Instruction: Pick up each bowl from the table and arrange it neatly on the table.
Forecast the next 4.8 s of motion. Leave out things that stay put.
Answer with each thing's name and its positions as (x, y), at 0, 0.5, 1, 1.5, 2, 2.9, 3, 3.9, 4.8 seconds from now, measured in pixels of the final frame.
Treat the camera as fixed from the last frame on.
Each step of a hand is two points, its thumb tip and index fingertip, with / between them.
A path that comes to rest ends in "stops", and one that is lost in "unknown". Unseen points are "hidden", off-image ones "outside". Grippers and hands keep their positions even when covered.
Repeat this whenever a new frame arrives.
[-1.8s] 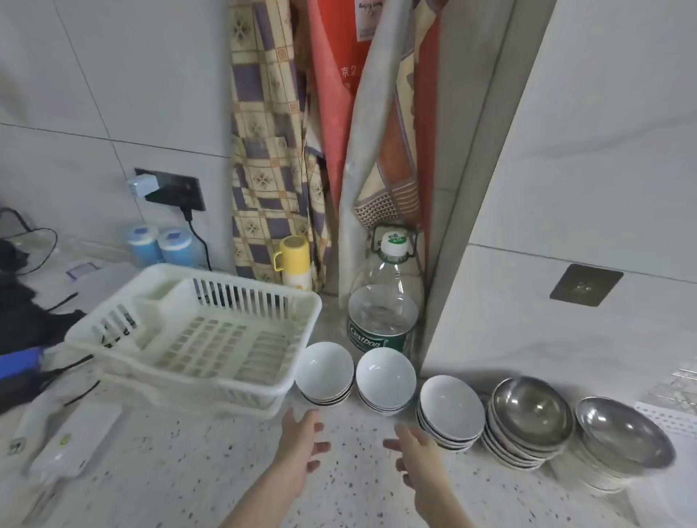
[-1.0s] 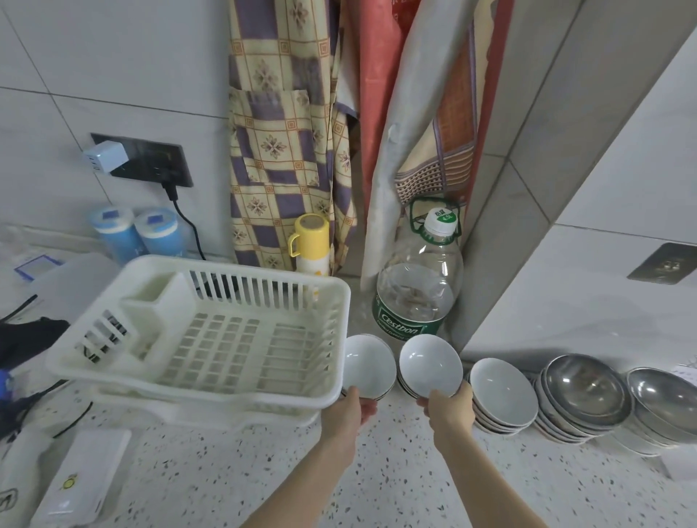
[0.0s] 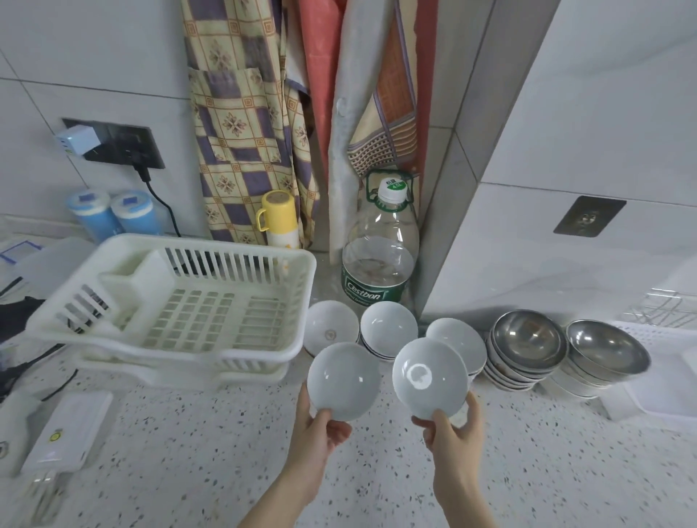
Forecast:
white ceramic bowl: (344, 381) (322, 415) (315, 395) stops
white ceramic bowl: (430, 378) (405, 422) (389, 399) (386, 396) (384, 400) stops
white bowl with red emblem inside: (330, 327) (330, 327) (330, 327) (330, 327) (330, 327) (330, 327) (330, 327) (330, 326) (347, 372)
white ceramic bowl: (389, 328) (389, 328) (389, 328) (389, 328) (389, 328) (389, 328) (389, 328) (389, 329) (430, 356)
left hand: (330, 407)/(321, 370) (306, 448)/(306, 410) (299, 425)/(298, 393) (301, 421)/(299, 388) (301, 423)/(294, 394) (303, 403)/(280, 383) (310, 385)/(290, 367) (320, 353)/(320, 331) (332, 407)/(324, 361)
right hand: (436, 419)/(454, 383) (421, 460)/(430, 422) (406, 433)/(413, 397) (403, 429)/(411, 394) (397, 427)/(408, 398) (418, 400)/(421, 387) (416, 382)/(411, 376) (403, 350)/(400, 345) (450, 398)/(442, 385)

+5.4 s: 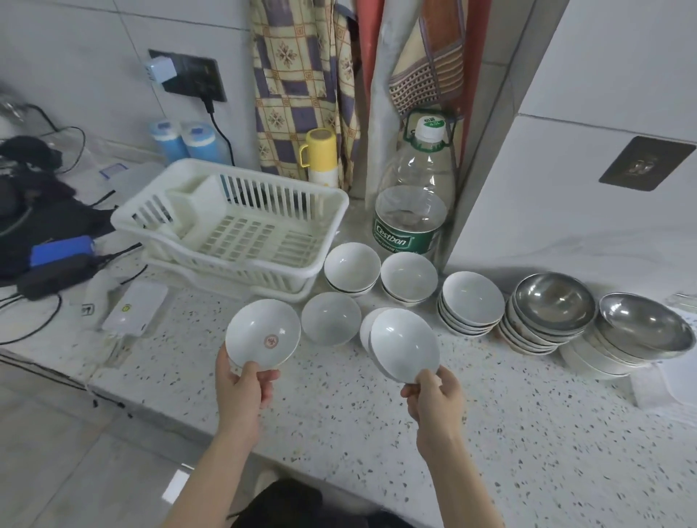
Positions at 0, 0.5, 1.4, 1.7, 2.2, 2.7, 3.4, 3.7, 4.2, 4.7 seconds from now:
white bowl with red emblem inside: (262, 334) (197, 307) (194, 301) (205, 301) (210, 299) stops
white ceramic bowl: (404, 345) (294, 317) (259, 327) (263, 324) (264, 320) stops
left hand: (254, 370)/(241, 332) (186, 336)/(178, 305) (184, 325)/(179, 294) (193, 323)/(191, 294) (200, 317)/(200, 295) (200, 320)/(201, 295) (197, 311)/(197, 305) (279, 309)/(285, 313) (347, 281)/(347, 276) (337, 286)/(336, 272)
right hand: (421, 382)/(417, 363) (305, 347)/(310, 329) (266, 359)/(282, 331) (268, 355)/(284, 330) (259, 342)/(282, 333) (262, 339)/(286, 332) (289, 348)/(285, 342) (368, 334)/(359, 329) (423, 309)/(416, 317) (412, 295)/(412, 304)

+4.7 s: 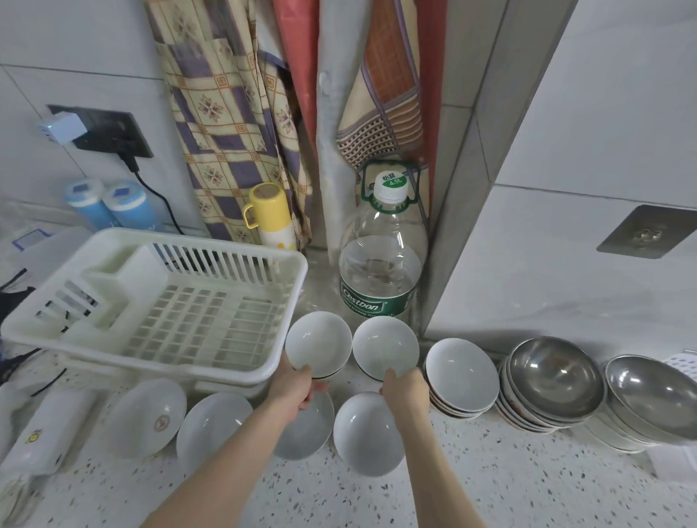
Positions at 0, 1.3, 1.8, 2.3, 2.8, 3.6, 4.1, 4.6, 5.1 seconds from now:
white ceramic bowl: (318, 343) (322, 365) (282, 499) (263, 527) (265, 518) (270, 511) (274, 507) (275, 498) (274, 499)
white ceramic bowl: (386, 347) (408, 376) (390, 458) outside outside outside outside stops
left hand: (302, 369)/(300, 349) (305, 394)/(296, 356) outside/(248, 469) outside/(239, 505) outside/(243, 499) outside/(249, 492) outside/(250, 487) outside/(252, 483) outside/(250, 484)
right hand: (391, 371)/(393, 378) (424, 421)/(424, 387) (403, 513)/(398, 482) outside outside outside outside outside (395, 454)/(393, 444)

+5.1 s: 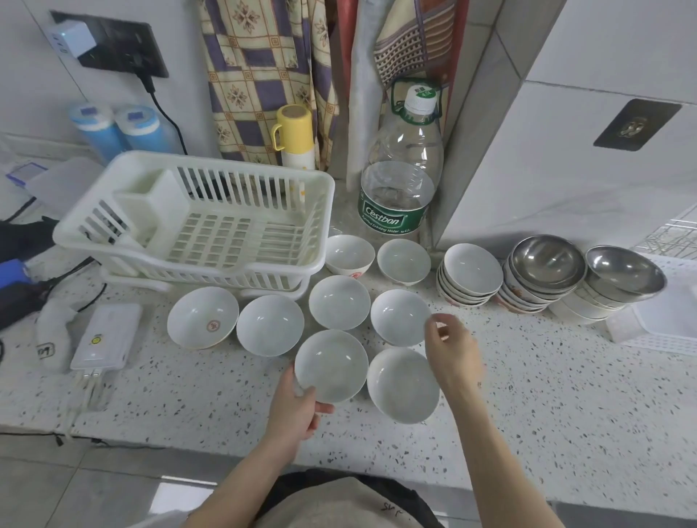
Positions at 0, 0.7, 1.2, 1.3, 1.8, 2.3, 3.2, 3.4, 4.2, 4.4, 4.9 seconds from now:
left hand: (311, 390)/(308, 358) (306, 394)/(310, 367) (306, 392)/(311, 366) (305, 393)/(310, 367) (313, 396)/(311, 369) (308, 398)/(314, 372) (309, 396)/(314, 369) (311, 389)/(298, 357) (456, 274)/(429, 264) (458, 269)/(431, 251) (445, 271)/(447, 249)
right hand: (431, 320)/(426, 317) (370, 270)/(365, 275) (374, 274)/(368, 275) (376, 275)/(369, 277) (426, 301)/(417, 305) (436, 422)/(424, 419) (429, 419)/(418, 414) (432, 405)/(427, 415) (514, 324)/(503, 318) (512, 323)/(500, 315) (508, 307)/(495, 308)

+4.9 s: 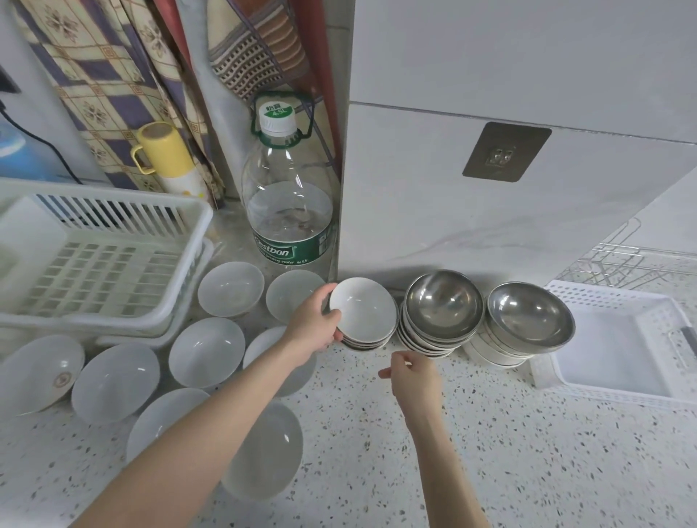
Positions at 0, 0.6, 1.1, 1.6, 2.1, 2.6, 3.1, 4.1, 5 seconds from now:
white bowl with red pattern outside: (363, 309) (290, 323) (259, 339) (251, 376) (241, 405) (249, 410) (282, 440) (354, 483) (340, 480)
cream ceramic bowl: hidden (364, 312) (365, 313) (362, 399) (350, 400) (348, 391) stops
left hand: (330, 313)/(339, 285) (262, 348)/(272, 316) (233, 371)/(241, 339) (220, 408)/(234, 373) (208, 431)/(220, 392) (212, 439)/(225, 393) (244, 458)/(255, 413) (291, 482)/(284, 474) (276, 482)/(273, 485)
right hand: (400, 356)/(387, 356) (383, 343)/(377, 353) (385, 343)/(376, 358) (386, 439)/(374, 459) (373, 440)/(360, 458) (369, 421)/(354, 443) (376, 431)/(359, 449) (389, 511)/(376, 519) (376, 510)/(358, 500)

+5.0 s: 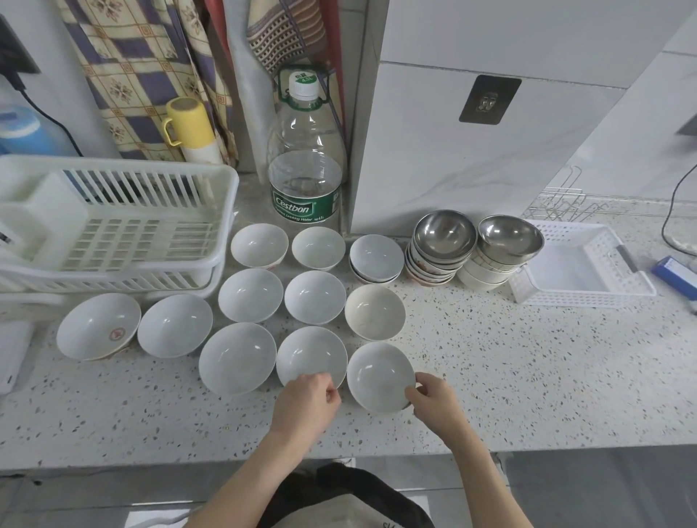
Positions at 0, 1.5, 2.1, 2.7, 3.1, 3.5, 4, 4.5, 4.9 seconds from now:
white bowl with red pattern outside: (377, 257) (379, 256) (377, 247) (356, 298) (360, 323) (367, 327) (416, 352) (455, 376) (452, 382)
stainless steel bowl: (445, 236) (444, 236) (457, 222) (449, 316) (441, 313) (433, 313) (441, 312) stops
left hand: (333, 382)/(329, 387) (356, 265)/(350, 260) (348, 257)/(346, 246) (335, 331)/(335, 309) (336, 359)/(337, 331) (340, 359)/(344, 332) (378, 362)/(386, 341) (425, 376)/(420, 351) (442, 394)/(422, 348)
right hand: (413, 393)/(397, 389) (469, 249)/(472, 243) (483, 236)/(486, 228) (466, 337)/(474, 330) (458, 333)/(467, 327) (451, 336)/(459, 327) (469, 336)/(455, 347) (492, 389)/(486, 395) (488, 397)/(483, 401)

